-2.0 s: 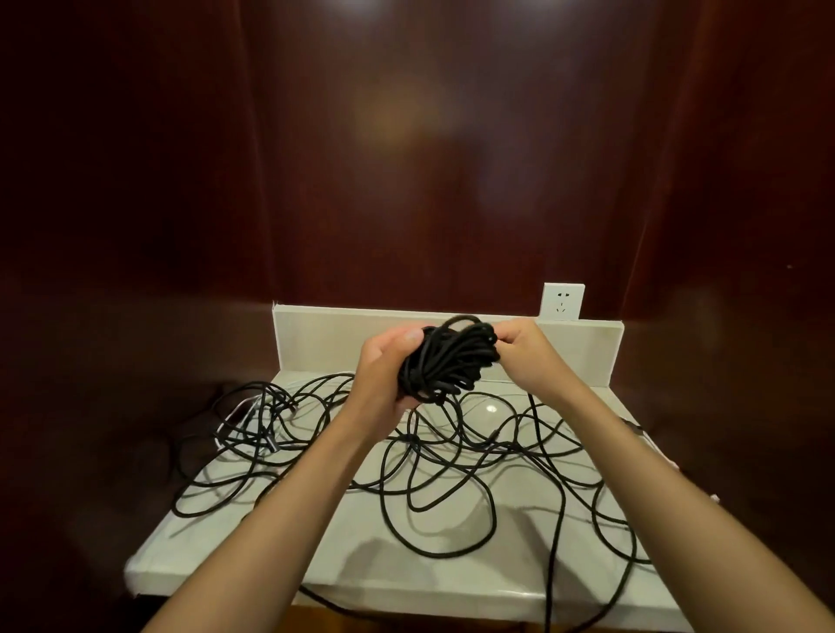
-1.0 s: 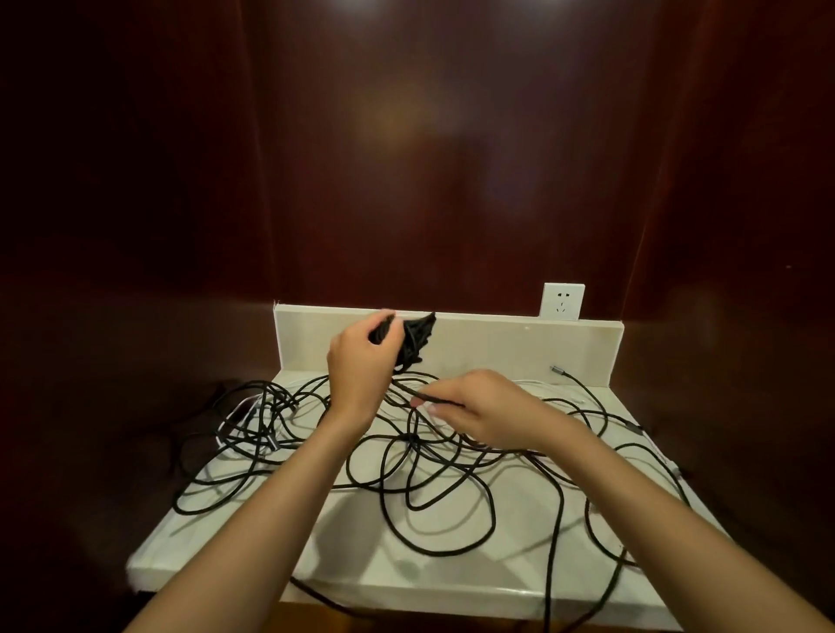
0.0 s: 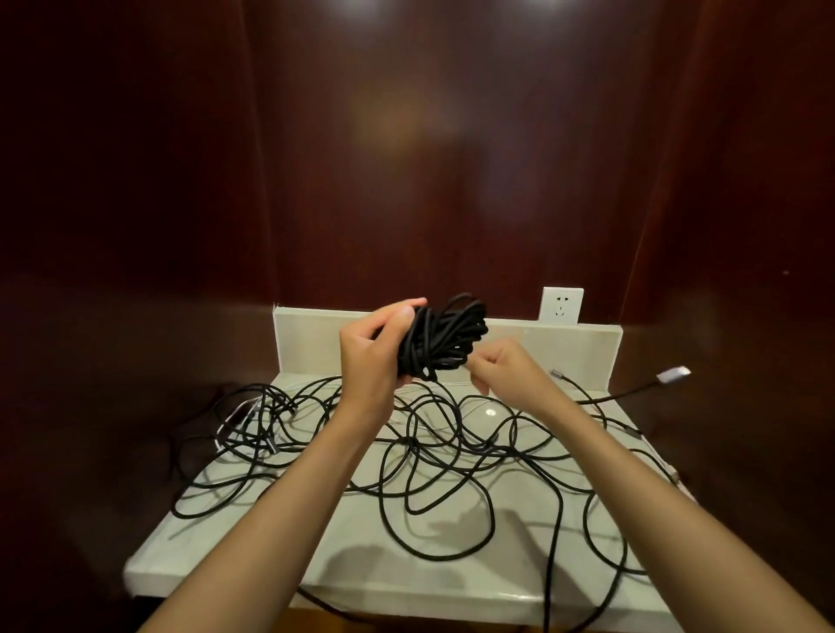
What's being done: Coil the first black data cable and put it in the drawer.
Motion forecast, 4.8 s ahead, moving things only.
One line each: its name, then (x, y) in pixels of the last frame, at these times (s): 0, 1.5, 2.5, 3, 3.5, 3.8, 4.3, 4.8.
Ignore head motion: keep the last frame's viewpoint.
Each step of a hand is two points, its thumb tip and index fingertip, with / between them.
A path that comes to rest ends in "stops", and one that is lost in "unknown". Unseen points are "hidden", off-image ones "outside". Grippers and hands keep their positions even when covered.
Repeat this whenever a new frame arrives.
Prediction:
first black data cable: (440, 339) (439, 385) (426, 378) (432, 402) (434, 389) (433, 393) (427, 400) (427, 401)
left hand: (411, 308)/(429, 308) (425, 355)/(443, 345) (427, 329)/(447, 364) (430, 351)/(434, 382) (425, 343)/(422, 370) (425, 372)/(439, 354) (436, 371)/(445, 384) (426, 388)/(441, 382)
right hand: (456, 351)/(472, 389) (454, 349)/(450, 364) (431, 385)/(426, 345) (436, 382)/(437, 381) (443, 366)/(438, 346) (443, 385)/(430, 389) (428, 425)/(426, 367) (434, 430)/(459, 360)

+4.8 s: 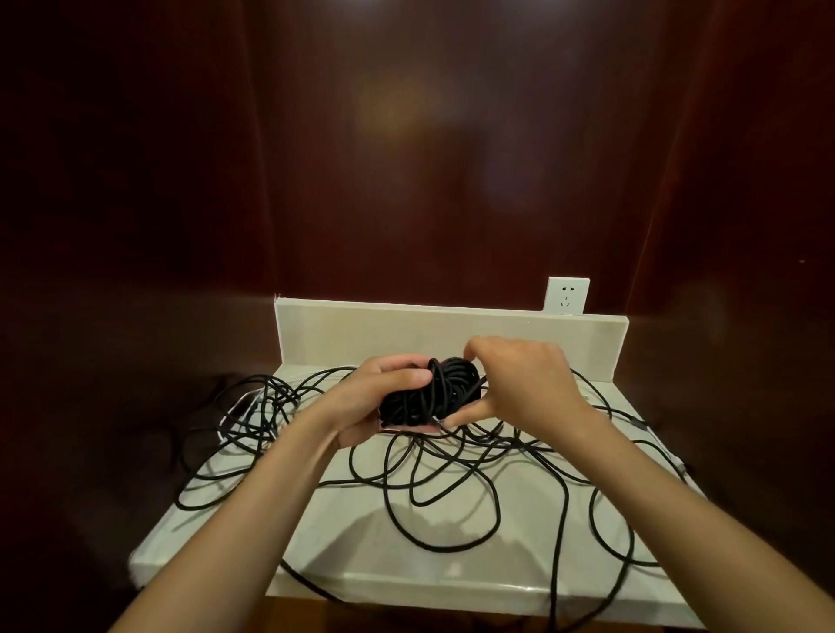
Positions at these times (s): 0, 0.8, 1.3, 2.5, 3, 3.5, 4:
first black data cable: (433, 393) (430, 361) (422, 364) stops
left hand: (432, 380)/(447, 373) (425, 354)/(426, 335) (431, 351)/(425, 323) (443, 378)/(438, 330) (449, 379)/(438, 327) (449, 382)/(441, 335) (444, 376)/(435, 325)
right hand: (440, 422)/(465, 350) (475, 307)/(473, 294) (451, 340)/(450, 342) (458, 350)/(457, 336) (448, 354)/(451, 337) (449, 353)/(450, 336) (448, 331)/(443, 324)

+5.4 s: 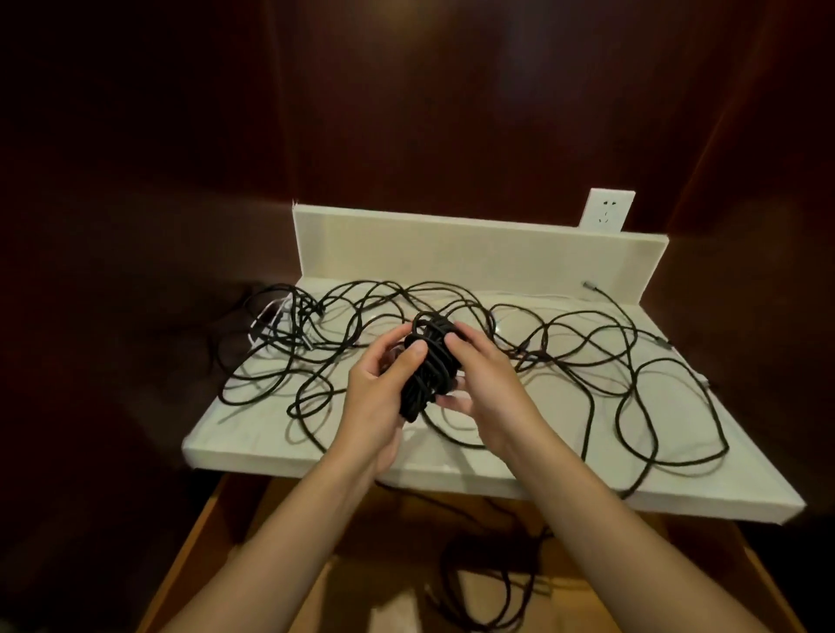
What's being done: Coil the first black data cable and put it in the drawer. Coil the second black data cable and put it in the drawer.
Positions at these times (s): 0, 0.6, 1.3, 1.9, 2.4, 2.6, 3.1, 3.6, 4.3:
first black data cable: (428, 365) (316, 556) (290, 607) (313, 586) stops
second black data cable: (652, 444) (652, 444) (652, 444) (652, 444) (482, 620) (482, 618) (479, 613) (490, 598) (508, 444)
left hand: (422, 349)/(419, 328) (308, 504)/(332, 528) (295, 537)/(306, 569) (367, 497)/(378, 508) (458, 536)/(468, 556) (467, 578)/(456, 609) (449, 625)/(458, 595) (459, 587)/(467, 598) (476, 450)/(493, 459)
right hand: (447, 334)/(441, 321) (338, 516)/(345, 517) (319, 555)/(310, 567) (417, 512)/(402, 505) (480, 594)/(476, 588) (495, 630)/(483, 598) (487, 618)/(491, 624) (484, 570)/(472, 577) (526, 427)/(514, 440)

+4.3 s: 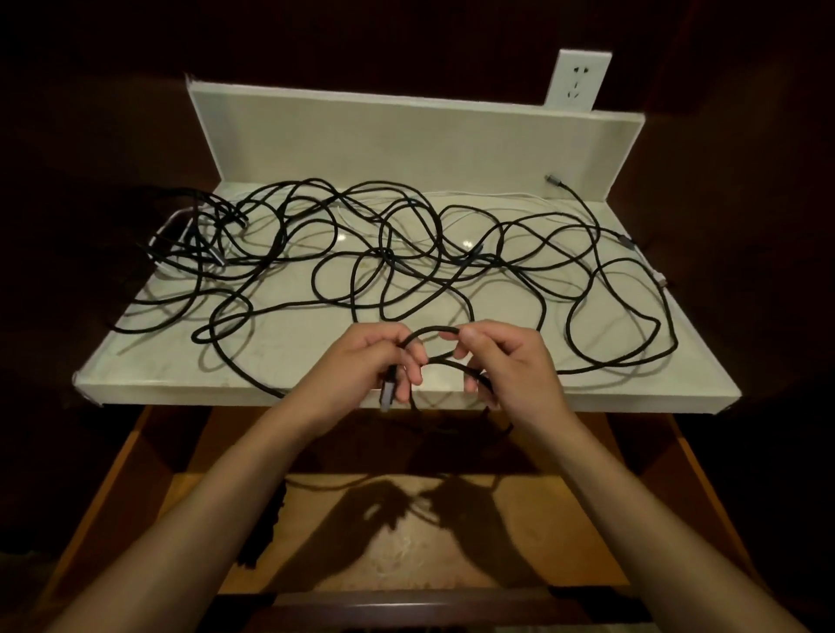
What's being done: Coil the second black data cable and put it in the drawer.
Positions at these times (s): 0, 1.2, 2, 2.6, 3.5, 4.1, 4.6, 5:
second black data cable: (434, 346) (446, 229) (470, 197) (371, 163) (440, 192) (364, 156) (342, 152) (440, 207)
left hand: (403, 354)/(424, 363) (395, 159)/(430, 169) (421, 136)/(465, 180) (246, 66)/(312, 76) (481, 214)/(454, 251) (309, 124)/(366, 102) (313, 75)/(349, 132) (437, 129)/(440, 223)
right hand: (462, 326)/(445, 341) (528, 208)/(508, 199) (501, 200)/(482, 206) (483, 250)/(468, 241) (466, 150)/(483, 159) (480, 176)/(480, 207) (498, 193)/(487, 188) (473, 131)/(467, 147)

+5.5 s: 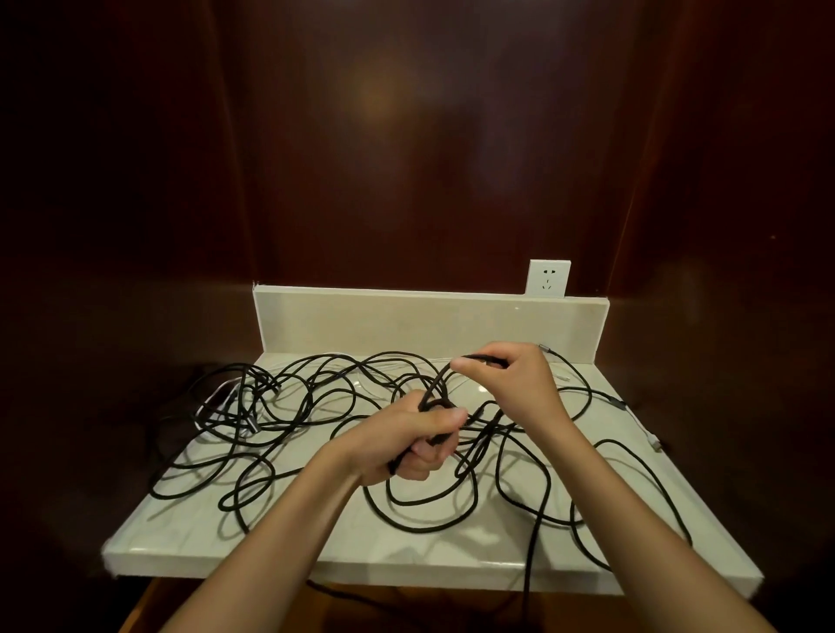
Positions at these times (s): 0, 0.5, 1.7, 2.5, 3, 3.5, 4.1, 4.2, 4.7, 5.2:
second black data cable: (432, 415) (371, 374) (429, 419) (358, 366) (418, 383) (436, 456) (393, 457) (391, 441) (402, 413) (418, 405)
left hand: (473, 410)/(441, 445) (341, 342)/(379, 331) (477, 420)/(442, 450) (333, 324)/(362, 337) (421, 338)/(410, 397) (485, 441)/(454, 471) (430, 419)/(416, 476) (421, 402)/(415, 454) (408, 362)/(429, 405) (403, 361)/(436, 364)
right hand: (450, 358)/(462, 371) (468, 365)/(467, 381) (452, 360)/(467, 375) (443, 410)/(457, 425) (448, 384)/(478, 418) (442, 390)/(455, 400) (449, 411)/(447, 438) (451, 409)/(455, 440) (439, 392)/(434, 390) (448, 372)/(447, 402)

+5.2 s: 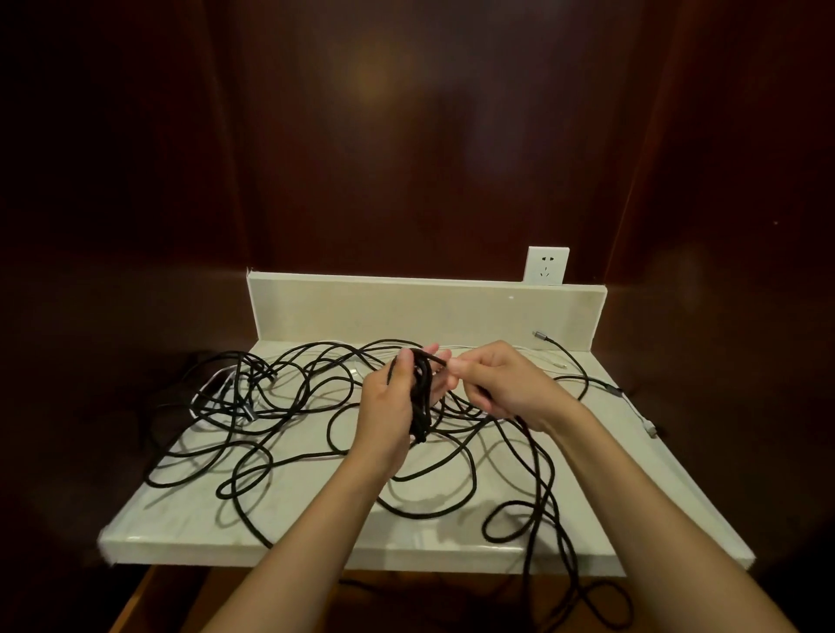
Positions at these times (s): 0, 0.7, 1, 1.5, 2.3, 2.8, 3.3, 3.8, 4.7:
second black data cable: (419, 392) (391, 379) (441, 420) (424, 426) (361, 375) (429, 424) (402, 411) (358, 378) (427, 432)
left hand: (403, 347)/(437, 350) (397, 325)/(388, 376) (442, 353)/(464, 432) (470, 389)/(450, 428) (353, 328)/(373, 349) (440, 354)/(455, 438) (429, 360)/(439, 396) (330, 338)/(360, 343) (451, 370)/(454, 421)
right hand: (449, 358)/(449, 388) (454, 412)/(462, 436) (454, 382)/(456, 398) (464, 386)/(466, 392) (464, 417)/(457, 423) (450, 378)/(444, 388) (458, 383)/(462, 393) (469, 399)/(476, 413) (440, 376)/(438, 380)

